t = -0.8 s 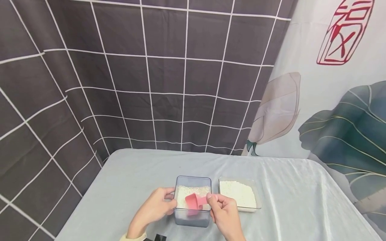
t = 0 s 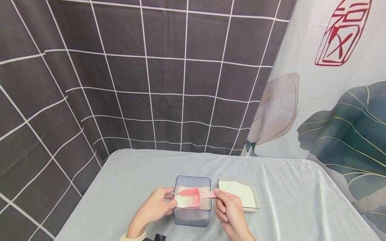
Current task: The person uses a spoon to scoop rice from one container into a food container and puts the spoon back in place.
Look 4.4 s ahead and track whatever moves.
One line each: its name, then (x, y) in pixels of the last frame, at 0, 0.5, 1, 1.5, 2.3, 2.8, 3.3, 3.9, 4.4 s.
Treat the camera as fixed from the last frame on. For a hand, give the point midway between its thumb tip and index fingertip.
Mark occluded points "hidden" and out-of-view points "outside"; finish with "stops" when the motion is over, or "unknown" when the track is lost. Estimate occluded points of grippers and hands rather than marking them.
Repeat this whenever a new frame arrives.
pink plastic scoop: (195, 197) (200, 192) (221, 181) (247, 178) (268, 186) (265, 179) (228, 182) (198, 197) (193, 200)
right hand: (221, 199) (226, 193) (250, 186) (276, 182) (289, 184) (290, 182) (259, 190) (222, 199) (209, 205)

